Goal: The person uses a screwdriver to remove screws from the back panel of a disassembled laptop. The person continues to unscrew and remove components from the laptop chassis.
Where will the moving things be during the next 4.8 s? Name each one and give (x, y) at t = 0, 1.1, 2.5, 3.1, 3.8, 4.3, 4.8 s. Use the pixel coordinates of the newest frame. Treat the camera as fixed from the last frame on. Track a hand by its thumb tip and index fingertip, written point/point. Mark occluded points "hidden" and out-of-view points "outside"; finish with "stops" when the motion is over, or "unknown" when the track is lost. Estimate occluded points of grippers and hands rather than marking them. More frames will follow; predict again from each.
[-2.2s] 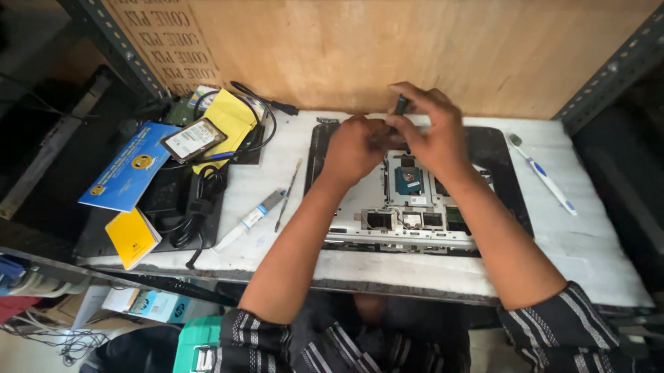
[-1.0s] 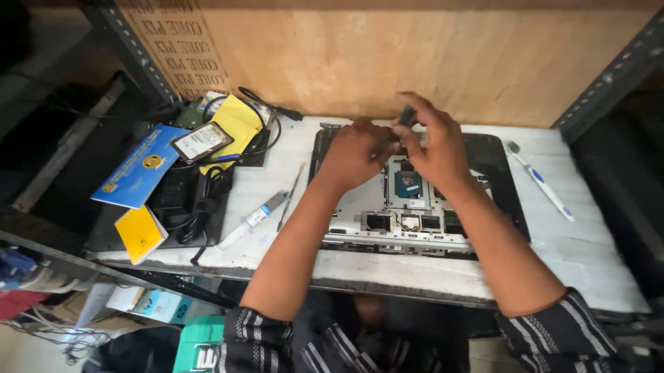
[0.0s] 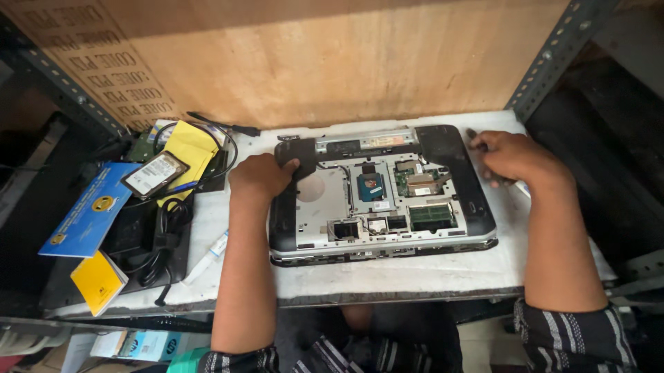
dark-handled screwdriver: (481, 148) (456, 120) (423, 134) (429, 128) (426, 133) (432, 132) (429, 128)
opened laptop chassis: (379, 192) (364, 194) stops
left hand: (298, 163)/(272, 173) (279, 159)/(260, 171) (409, 160)/(412, 154) (409, 151)/(421, 139) (425, 154)/(424, 139) (423, 157)/(424, 139) (430, 149)/(431, 137)
right hand: (490, 162)/(473, 148) (454, 114)/(462, 82) (424, 126)/(419, 107) (424, 128)/(423, 103) (421, 132)/(419, 109) (421, 134)/(426, 109) (426, 127)/(420, 104)

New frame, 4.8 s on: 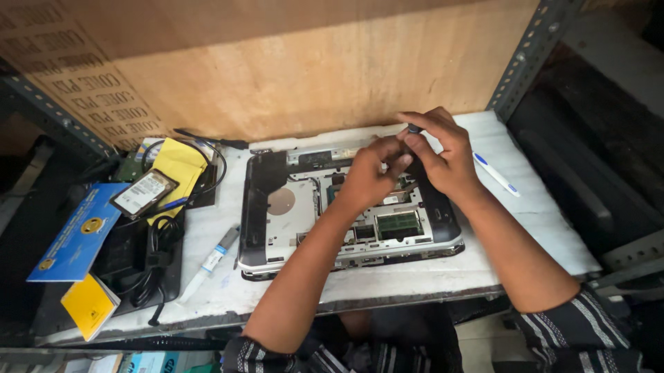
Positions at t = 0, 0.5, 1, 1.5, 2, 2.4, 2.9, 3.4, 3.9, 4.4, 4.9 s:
dark-handled screwdriver: (410, 138) (410, 144) (409, 144) (393, 150) (394, 150) (388, 147) (376, 142) (379, 147) stops
left hand: (412, 157)/(413, 146) (412, 160)/(413, 134) (407, 162)/(405, 156) (385, 167)/(390, 163) (385, 168)/(391, 162) (377, 164)/(386, 162) (374, 160)/(384, 153) (381, 168)/(386, 163) (383, 171)/(387, 162) (382, 166)/(384, 165) (382, 171)/(380, 162)
right hand: (406, 137)/(399, 115) (410, 136)/(401, 118) (406, 136)/(403, 116) (390, 146)/(386, 122) (390, 146)/(386, 121) (382, 151)/(378, 120) (367, 148)/(363, 119) (366, 157)/(362, 129) (370, 150)/(363, 125) (373, 149)/(364, 125) (371, 157)/(367, 129)

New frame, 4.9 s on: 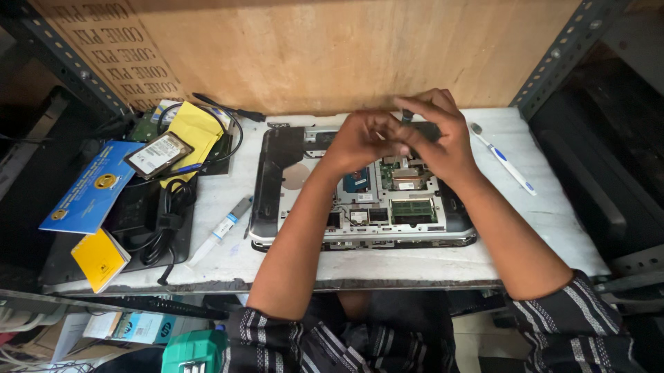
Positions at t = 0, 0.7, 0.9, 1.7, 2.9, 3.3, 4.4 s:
dark-handled screwdriver: (406, 124) (405, 127) (405, 127) (406, 132) (406, 140) (403, 143) (399, 143)
left hand: (404, 149)/(403, 139) (405, 151)/(409, 139) (407, 155)/(402, 141) (400, 162)/(409, 150) (396, 166)/(401, 158) (399, 165)/(395, 159) (396, 156)/(401, 146)
right hand: (398, 131)/(398, 102) (403, 126)/(397, 101) (397, 131)/(396, 106) (399, 135)/(396, 106) (397, 137)/(394, 120) (393, 138)/(396, 115) (402, 137)/(389, 116)

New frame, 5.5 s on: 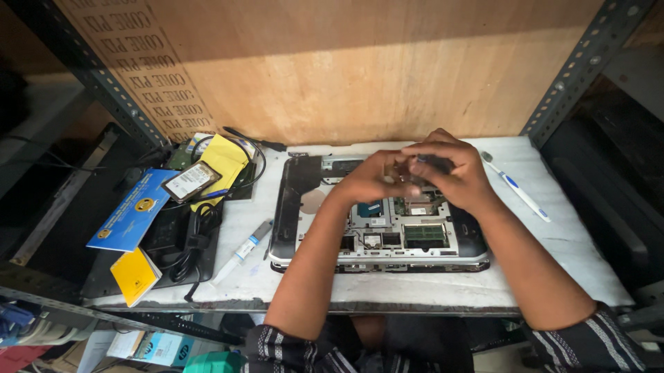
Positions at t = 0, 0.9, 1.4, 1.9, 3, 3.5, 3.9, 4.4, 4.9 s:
dark-handled screwdriver: (418, 170) (419, 171) (420, 173) (428, 163) (449, 169) (447, 174) (449, 177) (442, 169) (449, 170)
left hand: (411, 194)/(414, 179) (412, 193)/(415, 180) (415, 194)/(413, 187) (421, 192)/(428, 180) (443, 192)/(447, 191) (442, 189)/(450, 186) (443, 191)/(435, 183) (445, 192)/(438, 181) (447, 198)/(443, 182)
right hand: (412, 168)/(406, 150) (415, 173)/(410, 154) (421, 172)/(407, 156) (422, 170)/(418, 139) (448, 166)/(444, 140) (441, 172)/(441, 152) (440, 180)/(439, 160) (442, 174)/(442, 151) (445, 165)/(442, 150)

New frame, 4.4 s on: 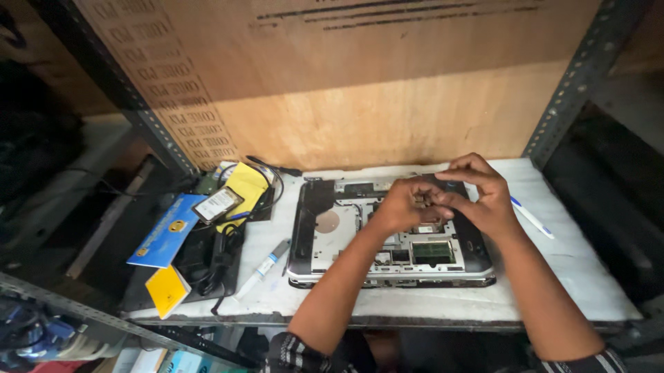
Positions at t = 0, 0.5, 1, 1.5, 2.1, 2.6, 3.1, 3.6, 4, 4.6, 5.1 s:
dark-handled screwdriver: (443, 193) (450, 194) (452, 192) (449, 193) (450, 194) (449, 194) (450, 193) (453, 189) (472, 168) (456, 214) (474, 205)
left hand: (447, 214)/(441, 203) (449, 220)/(445, 205) (449, 213)/(453, 205) (453, 212)/(453, 205) (450, 220)/(442, 199) (451, 212)/(453, 205) (409, 232)/(409, 212) (411, 237)/(408, 218) (411, 235)/(408, 219) (403, 221)/(409, 218) (408, 221)/(409, 224)
right hand: (442, 198)/(440, 176) (445, 189)/(442, 175) (453, 186)/(441, 173) (452, 188)/(442, 174) (440, 195)/(435, 176) (447, 192)/(440, 176) (446, 194)/(438, 169) (448, 191)/(444, 164) (462, 176)/(469, 150) (446, 230)/(450, 217) (447, 228)/(469, 211)

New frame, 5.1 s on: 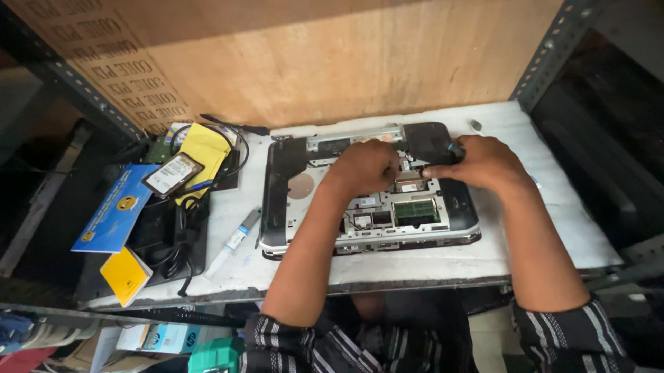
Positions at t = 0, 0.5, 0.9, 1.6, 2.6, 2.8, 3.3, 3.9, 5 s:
dark-handled screwdriver: (456, 151) (460, 144) (479, 126) (471, 125) (525, 113) (557, 119) (543, 126) (484, 125) (478, 116)
black plastic cover panel: (451, 186) (451, 186) (451, 186) (450, 167) (510, 156) (530, 162) (524, 168) (517, 189) (517, 189)
copper heatsink with heat pipe: (411, 178) (411, 178) (411, 178) (411, 178) (411, 178) (411, 178) (411, 178) (411, 178) (451, 153)
left hand: (385, 174)/(386, 177) (391, 173)/(390, 170) (407, 164)/(407, 144) (412, 141)/(413, 130) (404, 145)/(403, 127) (385, 149)/(384, 140) (398, 190)/(398, 175) (404, 195)/(402, 169) (412, 172)/(413, 142)
right hand: (428, 179)/(451, 158) (434, 167)/(467, 165) (461, 136)/(461, 137) (450, 133)/(457, 136) (506, 119)/(506, 114) (533, 123)/(534, 117) (524, 135)/(541, 133) (466, 129)/(480, 127) (460, 118)/(462, 107)

